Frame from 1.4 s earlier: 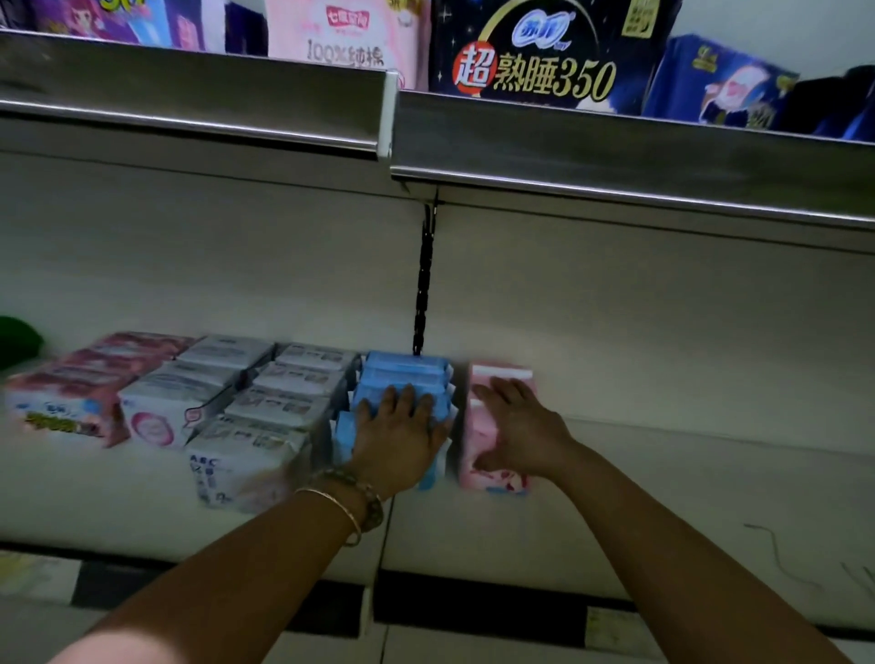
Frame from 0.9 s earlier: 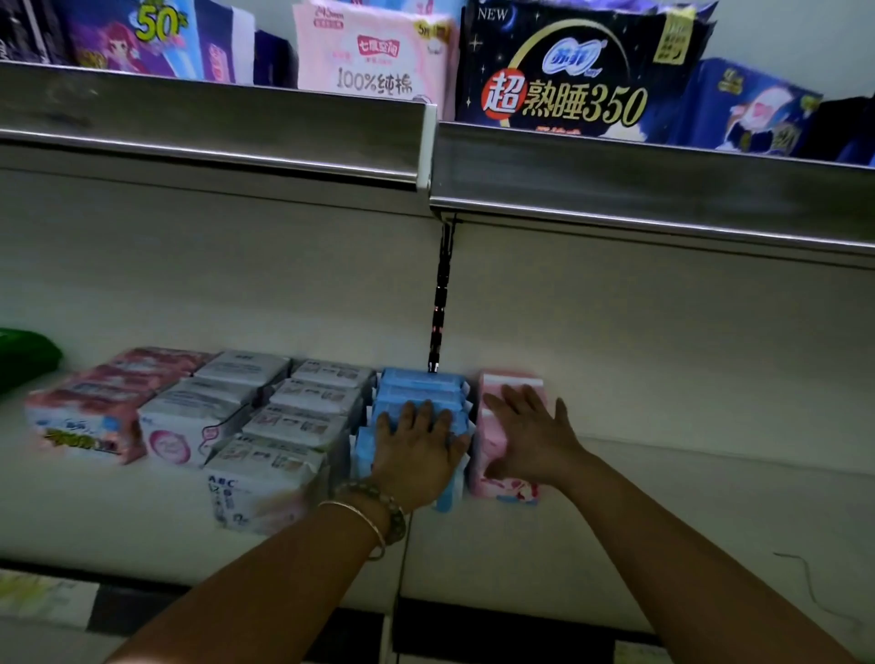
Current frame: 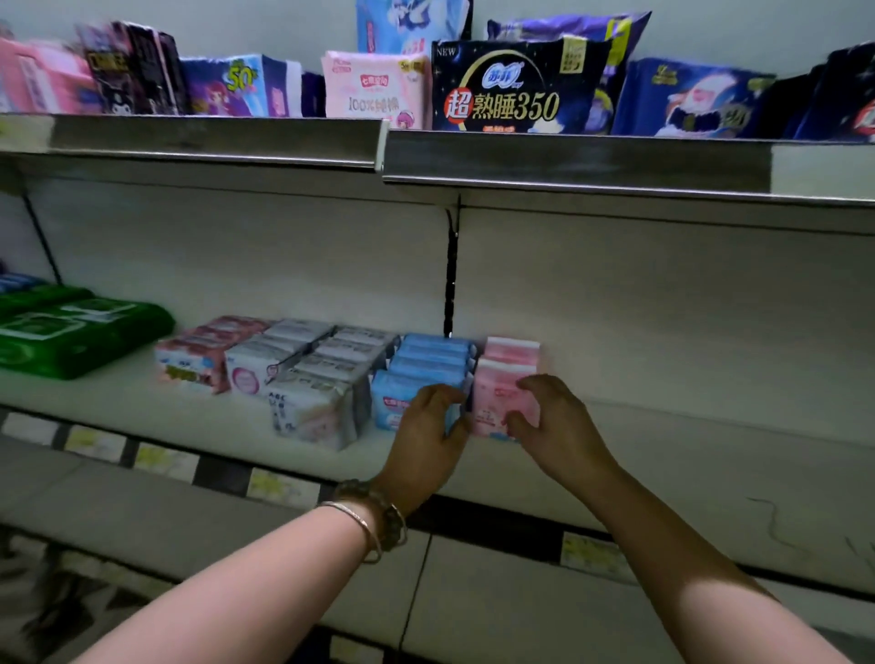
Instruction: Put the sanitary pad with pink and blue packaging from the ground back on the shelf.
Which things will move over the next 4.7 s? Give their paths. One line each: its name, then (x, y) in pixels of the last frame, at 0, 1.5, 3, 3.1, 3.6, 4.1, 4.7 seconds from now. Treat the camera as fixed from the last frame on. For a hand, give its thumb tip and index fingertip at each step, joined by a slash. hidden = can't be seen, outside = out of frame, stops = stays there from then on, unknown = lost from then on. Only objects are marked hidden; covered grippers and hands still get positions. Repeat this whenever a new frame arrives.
left hand: (466, 415)/(461, 400) (317, 658)/(329, 618) outside outside outside outside outside
right hand: (507, 409)/(512, 375) (404, 637)/(403, 592) outside outside outside outside outside

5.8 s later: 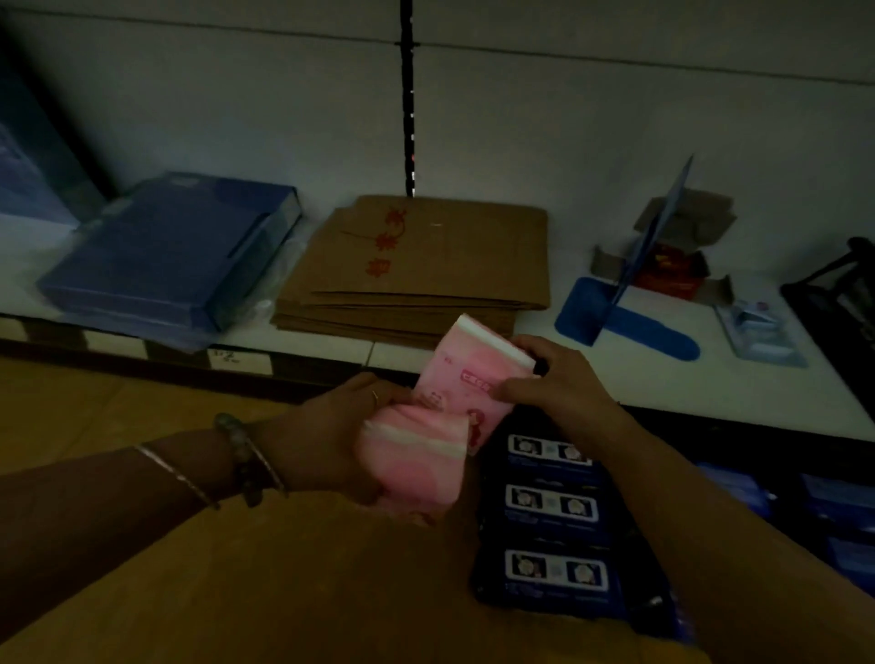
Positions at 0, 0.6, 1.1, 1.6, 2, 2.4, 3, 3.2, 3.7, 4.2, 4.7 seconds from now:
pink sanitary pad pack: (414, 461) (391, 412) hidden hidden hidden hidden hidden hidden hidden hidden hidden
pink sanitary pad pack: (472, 379) (525, 282) hidden hidden hidden hidden hidden hidden hidden hidden hidden
left hand: (387, 494)/(422, 406) (315, 457)/(413, 307) unknown
right hand: (486, 390)/(490, 347) (539, 322)/(594, 232) unknown

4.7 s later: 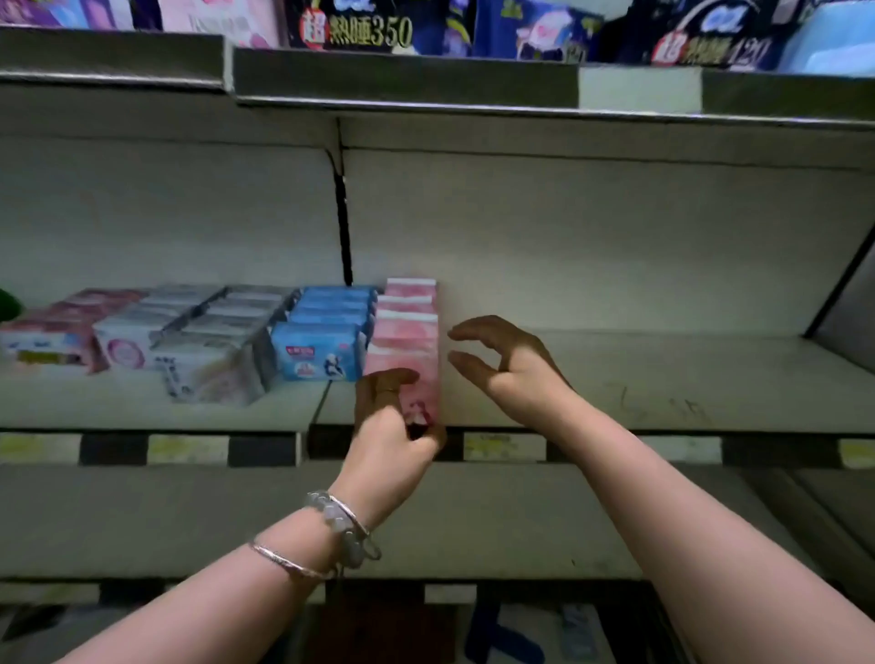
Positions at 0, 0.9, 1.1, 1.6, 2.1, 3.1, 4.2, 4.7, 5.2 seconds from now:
left hand: (439, 421)/(419, 375) (511, 652)/(506, 632) outside/(485, 661) outside outside outside outside outside outside
right hand: (451, 354)/(444, 333) (539, 572)/(528, 569) (522, 617)/(514, 611) outside outside outside outside outside outside

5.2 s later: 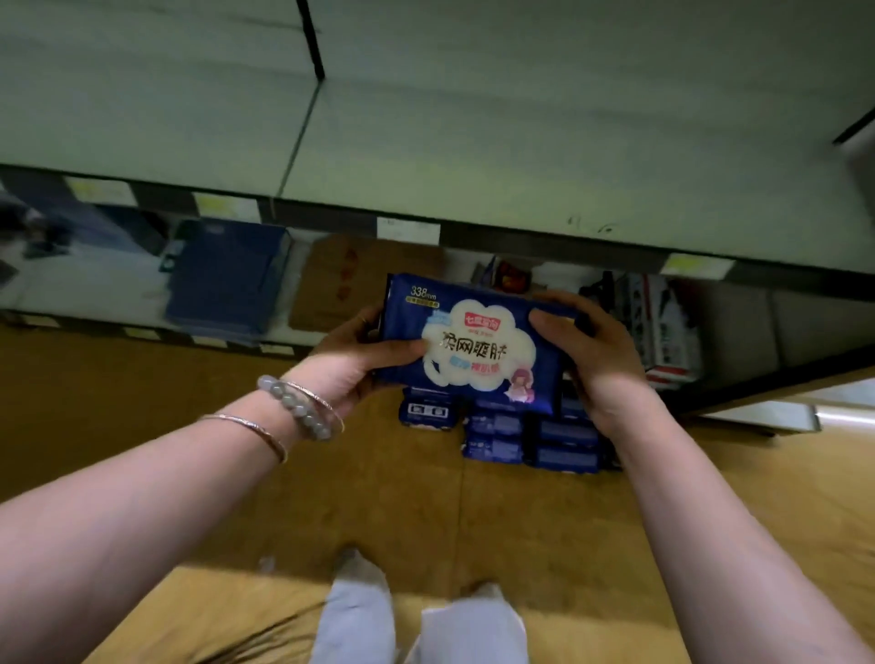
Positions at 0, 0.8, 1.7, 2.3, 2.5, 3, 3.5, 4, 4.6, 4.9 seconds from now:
dark blue sanitary pad pack with cloud logo: (474, 344) hidden outside outside outside outside outside outside outside outside

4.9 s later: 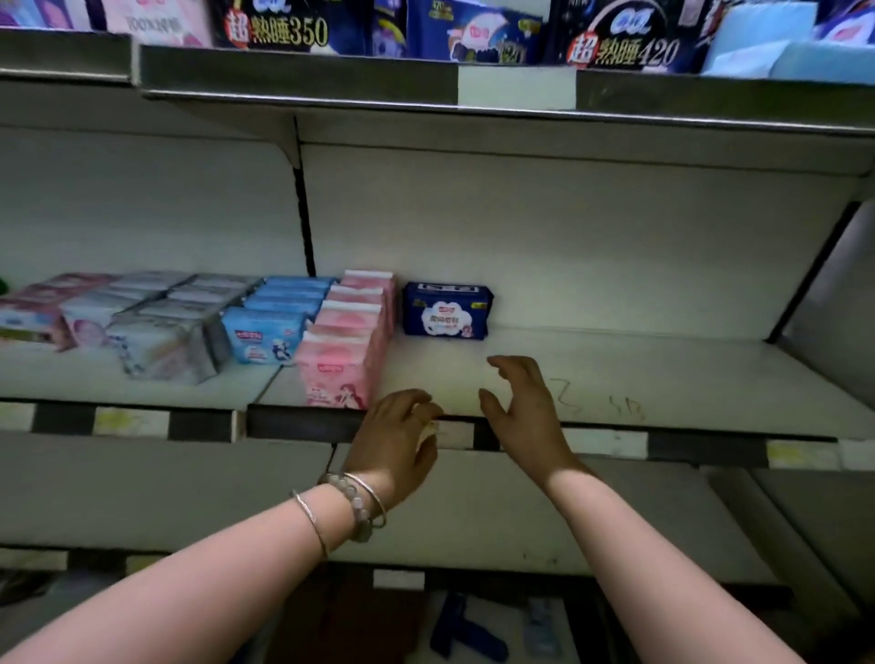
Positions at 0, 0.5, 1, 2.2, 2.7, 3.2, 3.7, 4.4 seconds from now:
left hand: (429, 447)/(433, 425) (303, 642)/(318, 598) outside/(376, 660) outside outside outside outside outside
right hand: (481, 393)/(483, 358) (367, 570)/(374, 521) (458, 619)/(452, 593) outside outside outside outside outside

